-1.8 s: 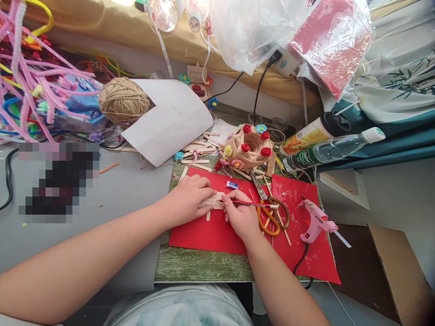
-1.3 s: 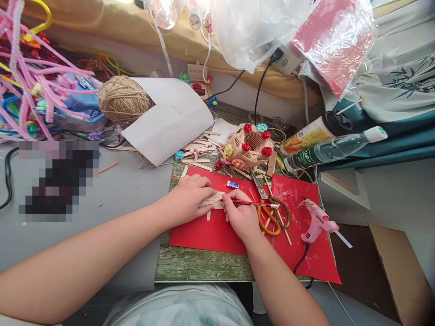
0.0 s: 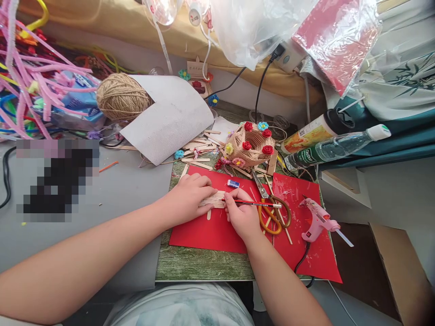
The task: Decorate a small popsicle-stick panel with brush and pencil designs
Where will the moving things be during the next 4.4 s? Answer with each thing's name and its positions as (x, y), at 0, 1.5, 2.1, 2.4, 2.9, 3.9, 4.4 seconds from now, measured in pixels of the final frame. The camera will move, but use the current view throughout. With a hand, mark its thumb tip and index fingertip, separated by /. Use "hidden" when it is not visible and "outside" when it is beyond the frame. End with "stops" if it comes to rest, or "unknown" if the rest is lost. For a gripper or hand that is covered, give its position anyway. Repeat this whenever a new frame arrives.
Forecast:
red pencil: (252, 203) (256, 203) (233, 204) (242, 220) (231, 221) (235, 217) (235, 215)
small blue and white eraser: (233, 184) (233, 184) (232, 184) (229, 200) (219, 201) stops
left hand: (213, 205)/(215, 197) (213, 205)/(215, 196) (218, 226)/(216, 216) (221, 257)/(226, 225) (221, 256)/(225, 219) (220, 256)/(223, 221) (219, 257)/(222, 221)
right hand: (226, 193)/(228, 204) (232, 194)/(230, 201) (233, 187)/(233, 181) (230, 200)/(225, 198) (222, 202)/(214, 201) stops

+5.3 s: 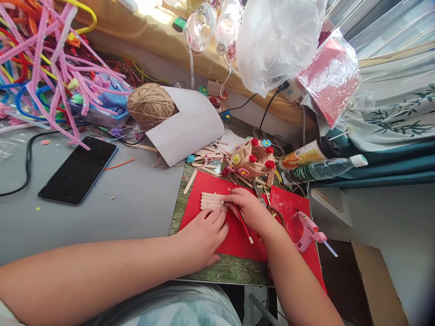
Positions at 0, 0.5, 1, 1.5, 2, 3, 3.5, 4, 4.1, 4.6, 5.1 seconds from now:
red pencil: (241, 216) (238, 218) (240, 217) (238, 222) (248, 214) (239, 222) (268, 210) (261, 214) (264, 214) (258, 206) (256, 205)
small blue and white eraser: (226, 203) (224, 202) (225, 202) (225, 203) (239, 193) stops
left hand: (220, 258)/(224, 225) (221, 258)/(225, 224) (221, 258)/(225, 225) (221, 258)/(226, 225) (222, 254)/(228, 225) (219, 208)/(231, 196) (214, 203)/(221, 190) (216, 206)/(222, 193) stops
right hand: (227, 203)/(219, 201) (228, 203)/(219, 201) (227, 203)/(218, 200) (229, 205)/(222, 202) (240, 196)/(236, 191) (228, 206)/(232, 201) (254, 196)/(245, 191) (249, 199)/(243, 191) (249, 200)/(243, 195) (245, 197)/(239, 201) (242, 194)/(238, 200)

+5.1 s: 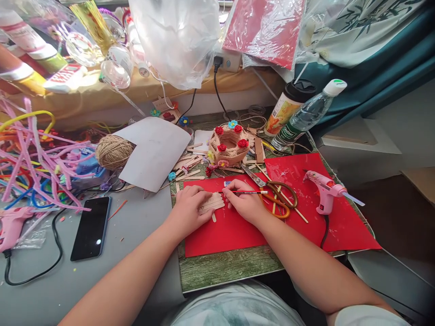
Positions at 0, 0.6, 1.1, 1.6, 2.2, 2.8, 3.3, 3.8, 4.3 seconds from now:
red pencil: (243, 192) (242, 192) (250, 188) (258, 191) (253, 198) (245, 204) (239, 201) (239, 201) (249, 200)
popsicle-stick panel: (210, 203) (210, 204) (210, 202) (210, 204) (215, 215) (215, 226) stops
left hand: (212, 209)/(212, 197) (212, 209)/(212, 197) (211, 208)/(212, 197) (211, 209)/(209, 193) (214, 225)/(218, 207) (214, 234)/(220, 218) (213, 234)/(219, 217) stops
right hand: (222, 189)/(226, 195) (223, 188)/(226, 195) (231, 183)/(231, 189) (241, 181)/(236, 182) (239, 185)/(237, 179) (240, 196)/(237, 197) (240, 196)/(236, 194) (239, 196)/(237, 195) (239, 195)/(238, 191)

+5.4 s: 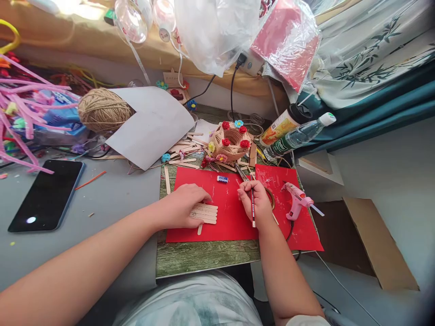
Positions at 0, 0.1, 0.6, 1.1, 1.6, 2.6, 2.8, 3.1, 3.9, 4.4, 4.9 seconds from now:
red pencil: (252, 202) (253, 202) (241, 200) (232, 200) (236, 203) (231, 201) (237, 199) (234, 200) (235, 199) (231, 202) (233, 199)
right hand: (241, 190)/(247, 191) (244, 187)/(248, 190) (237, 191)/(239, 190) (239, 194)/(230, 201) (234, 192)/(231, 198) (235, 195)/(230, 199) (233, 194)/(231, 195) (231, 192)/(230, 198) (230, 192)/(228, 192) (233, 194)/(228, 198) (232, 193)/(231, 192)

